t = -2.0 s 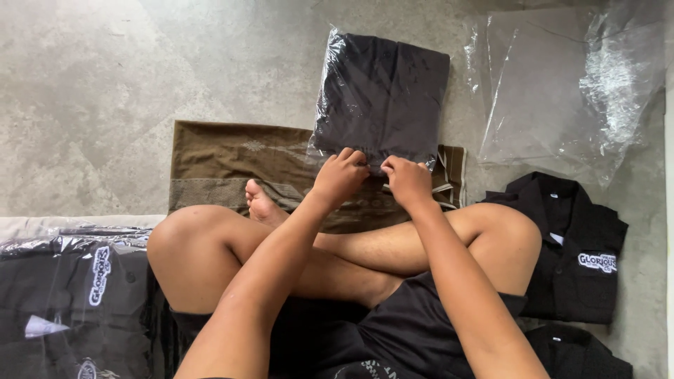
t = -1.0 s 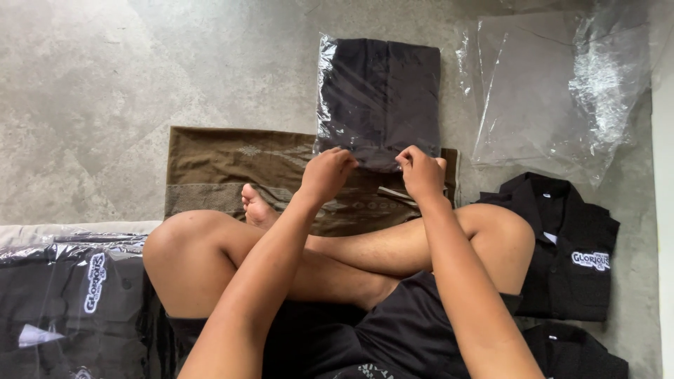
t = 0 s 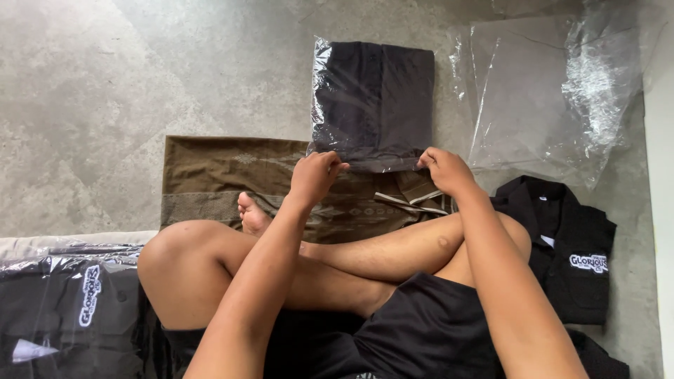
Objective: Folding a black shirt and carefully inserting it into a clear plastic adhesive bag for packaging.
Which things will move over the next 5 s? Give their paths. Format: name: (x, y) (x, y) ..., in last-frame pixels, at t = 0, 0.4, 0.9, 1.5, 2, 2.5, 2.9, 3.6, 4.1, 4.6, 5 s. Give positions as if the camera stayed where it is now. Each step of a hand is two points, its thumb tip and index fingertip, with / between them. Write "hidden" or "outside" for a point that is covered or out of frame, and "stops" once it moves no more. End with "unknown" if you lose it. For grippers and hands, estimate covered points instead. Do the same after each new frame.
left hand: (345, 166)/(337, 169) (350, 185)/(337, 180) (349, 164)/(344, 167) (331, 152)/(326, 156) (326, 160)/(316, 162) (339, 152)/(330, 156) (336, 146)/(328, 152) (367, 177)/(375, 162) (362, 180)/(372, 154) (361, 180)/(369, 155) (353, 168)/(360, 154)
right hand: (422, 154)/(419, 166) (428, 148)/(424, 160) (439, 145)/(437, 154) (433, 146)/(430, 154) (424, 154)/(423, 161) (436, 146)/(438, 152) (430, 144)/(430, 153) (422, 147)/(426, 154) (409, 153)/(410, 146) (401, 170)/(403, 149) (411, 166)/(415, 148)

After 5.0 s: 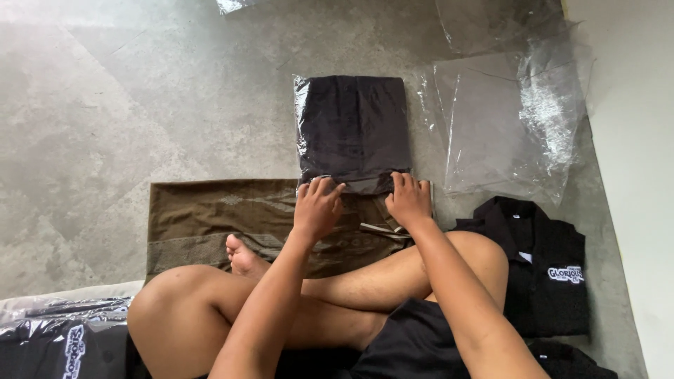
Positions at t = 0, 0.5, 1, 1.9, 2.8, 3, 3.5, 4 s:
black shirt in clear plastic bag: (353, 133) (352, 134) (353, 134) (353, 131) (351, 146) (351, 142) (341, 171) (366, 158)
left hand: (337, 201)/(343, 187) (323, 195)/(324, 185) (317, 189)/(306, 190) (320, 183)/(307, 180) (350, 193)/(344, 186) (314, 165)/(312, 167) (272, 175)/(273, 187) (273, 176)/(270, 179)
right hand: (392, 194)/(394, 177) (391, 194)/(398, 177) (393, 192)/(399, 175) (375, 184)/(377, 182) (360, 201)/(364, 180) (390, 194)/(424, 156) (409, 170)/(404, 179) (408, 172)/(407, 180)

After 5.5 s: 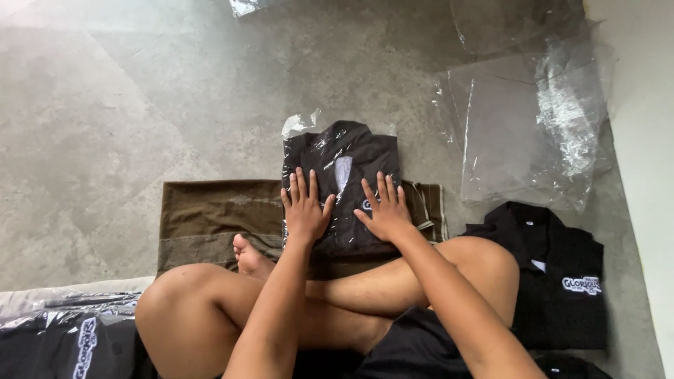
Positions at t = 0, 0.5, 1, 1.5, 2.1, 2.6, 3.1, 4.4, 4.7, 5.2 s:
black shirt in clear plastic bag: (341, 187) (343, 187) (343, 191) (350, 201) (283, 144) outside outside outside outside outside
stack of bagged black shirts: (69, 343) (69, 343) (69, 343) (69, 343) (69, 343) (69, 343) (69, 343) outside outside outside
left hand: (333, 196)/(312, 173) (291, 181)/(268, 175) (290, 173)/(301, 182) (298, 177)/(301, 183) (176, 190)/(161, 161) outside outside outside outside outside
right hand: (356, 212)/(364, 181) (389, 185)/(402, 174) (399, 175)/(392, 181) (405, 172)/(380, 187) (384, 126)/(376, 115) outside/(23, 314) outside/(44, 332) outside/(70, 336) outside/(75, 332) outside/(61, 357)

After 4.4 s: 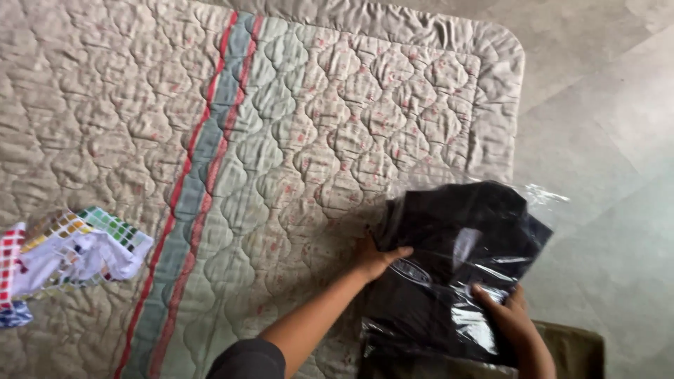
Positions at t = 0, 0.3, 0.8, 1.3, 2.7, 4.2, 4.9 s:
black shirt in clear plastic bag: (453, 263) (459, 267) (457, 268) (459, 275) (420, 278) (301, 239) (299, 230)
stack of bagged black shirts: (444, 278) (449, 279) (446, 280) (448, 286) (413, 287) (299, 252) (297, 244)
left hand: (409, 249)/(366, 225) (413, 248)/(370, 225) (409, 247)/(366, 224) (404, 250)/(379, 230) (367, 267)/(362, 246) (255, 224)/(258, 214) (253, 222)/(256, 213)
right hand: (474, 288)/(503, 278) (485, 289)/(502, 277) (498, 277)/(489, 272) (496, 291)/(496, 294) (456, 289)/(457, 281) (337, 248)/(357, 241) (335, 250)/(359, 240)

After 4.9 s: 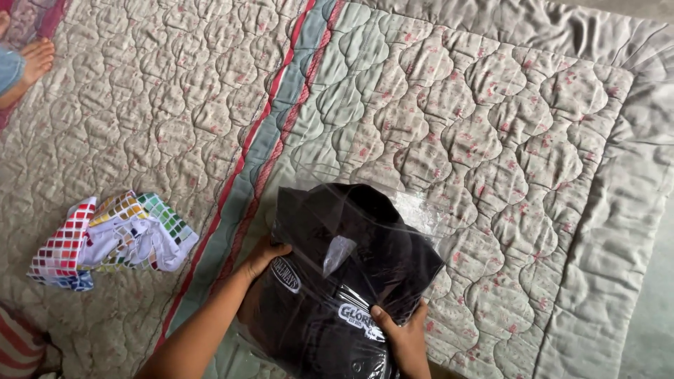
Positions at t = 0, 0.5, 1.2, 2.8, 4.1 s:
black shirt in clear plastic bag: (339, 276) (338, 272) (336, 282) (449, 352) hidden
stack of bagged black shirts: (335, 287) (334, 283) (329, 293) (435, 372) hidden
right hand: (377, 308)/(409, 294) (377, 308)/(409, 293) (377, 308)/(406, 293) outside outside

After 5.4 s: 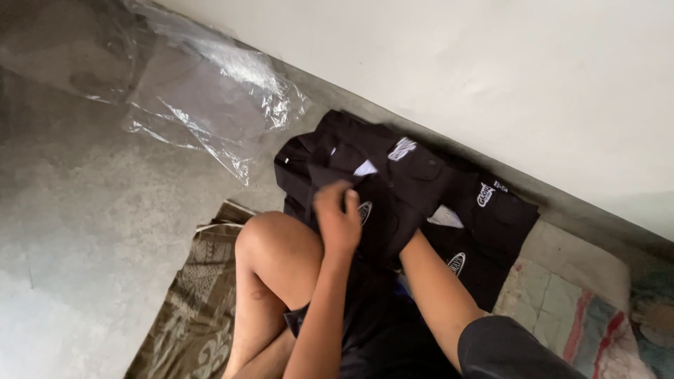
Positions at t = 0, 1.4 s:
folded black collared shirt with logos: (377, 189) (136, 296)
left hand: (352, 195)/(350, 189) (66, 365)/(67, 345)
right hand: (392, 175)/(384, 173) (180, 246)/(179, 235)

